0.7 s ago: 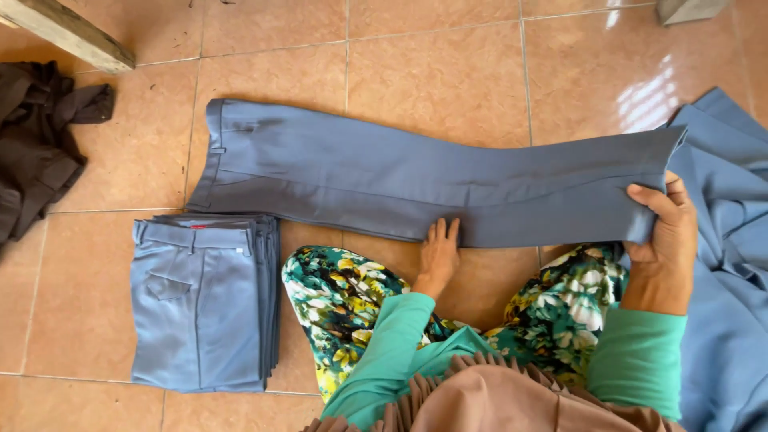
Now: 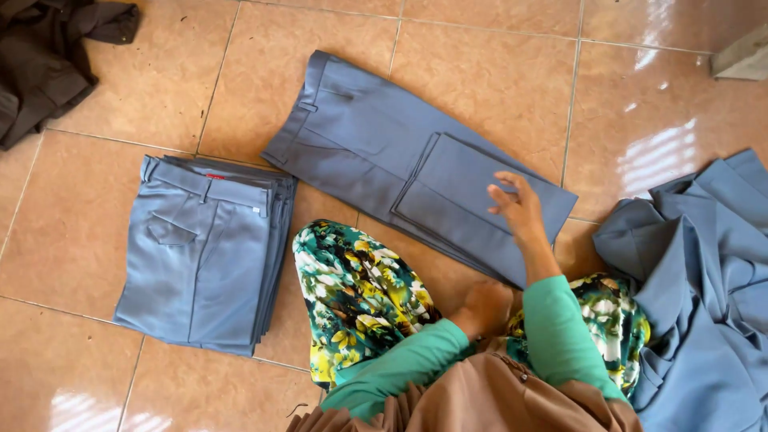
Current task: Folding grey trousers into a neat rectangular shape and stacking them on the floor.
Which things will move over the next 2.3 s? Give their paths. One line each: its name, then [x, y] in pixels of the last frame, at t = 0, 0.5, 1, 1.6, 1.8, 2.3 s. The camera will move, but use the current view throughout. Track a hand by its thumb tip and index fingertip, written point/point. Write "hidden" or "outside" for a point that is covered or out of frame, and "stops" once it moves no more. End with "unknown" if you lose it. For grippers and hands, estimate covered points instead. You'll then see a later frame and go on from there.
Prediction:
grey trousers: [414, 168] [414, 159] [495, 202] [485, 198] [480, 200] [435, 198]
left hand: [501, 304]/[499, 306] [433, 221]/[415, 194] [492, 241]/[496, 239] [412, 217]/[386, 197] [416, 227]/[385, 205] [388, 196]/[396, 180]
right hand: [490, 186]/[498, 176] [534, 232]/[552, 223] [553, 198]/[579, 163] [467, 283]/[492, 239] [471, 284]/[491, 236] [497, 266]/[492, 236]

